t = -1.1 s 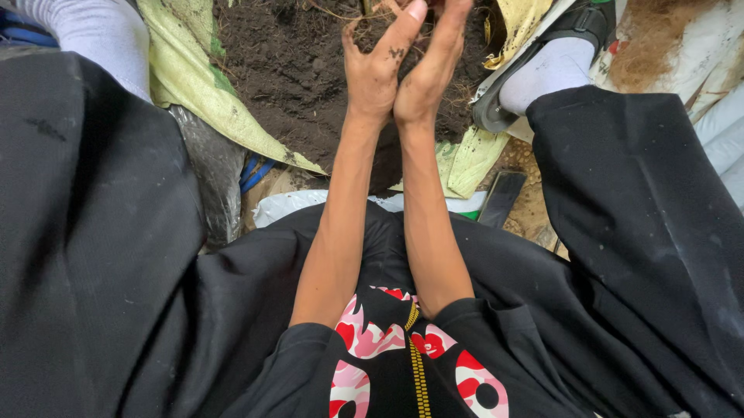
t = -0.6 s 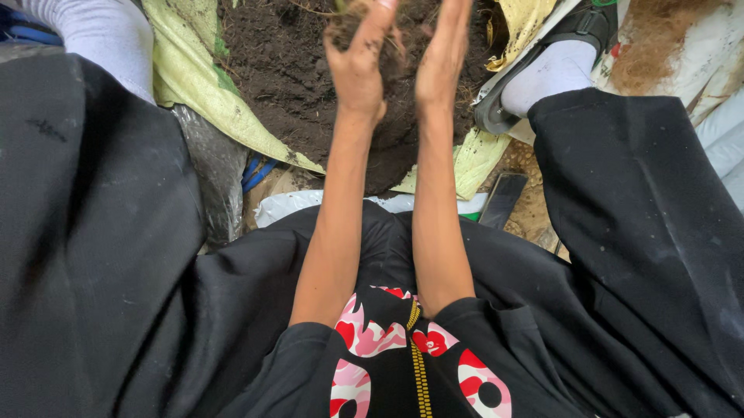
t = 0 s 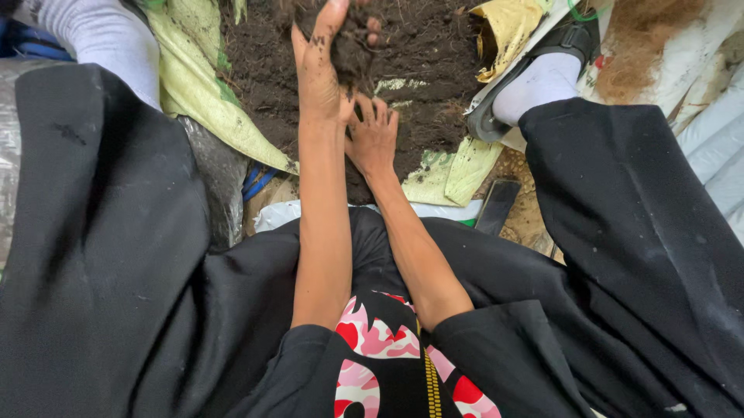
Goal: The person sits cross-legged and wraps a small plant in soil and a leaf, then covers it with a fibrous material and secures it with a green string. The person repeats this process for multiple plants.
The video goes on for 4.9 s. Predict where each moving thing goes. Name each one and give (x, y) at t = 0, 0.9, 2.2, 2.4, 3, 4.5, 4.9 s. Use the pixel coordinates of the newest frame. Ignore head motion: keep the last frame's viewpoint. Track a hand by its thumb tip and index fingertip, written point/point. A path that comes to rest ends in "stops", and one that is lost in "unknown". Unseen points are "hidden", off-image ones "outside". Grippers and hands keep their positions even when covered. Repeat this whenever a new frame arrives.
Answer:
small plant with soil root ball: (353, 44) (398, 57) (377, 67) (350, 61) (336, 61) (399, 82) (361, 74)
left hand: (335, 19)/outside (343, 14)/outside (404, 51)/(401, 73) (344, 35)/(348, 46) (311, 39)/(316, 16) (366, 46)/(405, 27) (341, 51)/(354, 35)
right hand: (340, 126)/(348, 104) (509, 43)/(454, 41) (430, 43)/(407, 22) outside (301, 95)/(311, 69) (393, 76)/(399, 39) (464, 35)/(469, 17)

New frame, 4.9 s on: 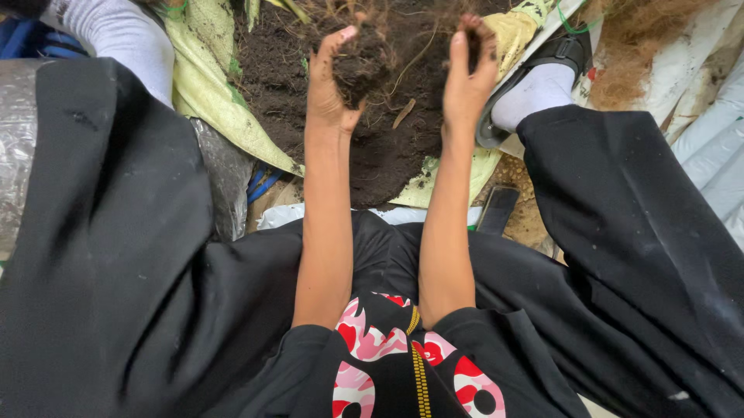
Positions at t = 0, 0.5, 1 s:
small plant with soil root ball: (363, 64) (360, 67) (377, 77)
left hand: (346, 40)/(357, 27) (348, 61)/(345, 28) (364, 50)/(351, 34)
right hand: (459, 32)/(464, 17) (333, 122)/(340, 100) (457, 47)/(453, 45)

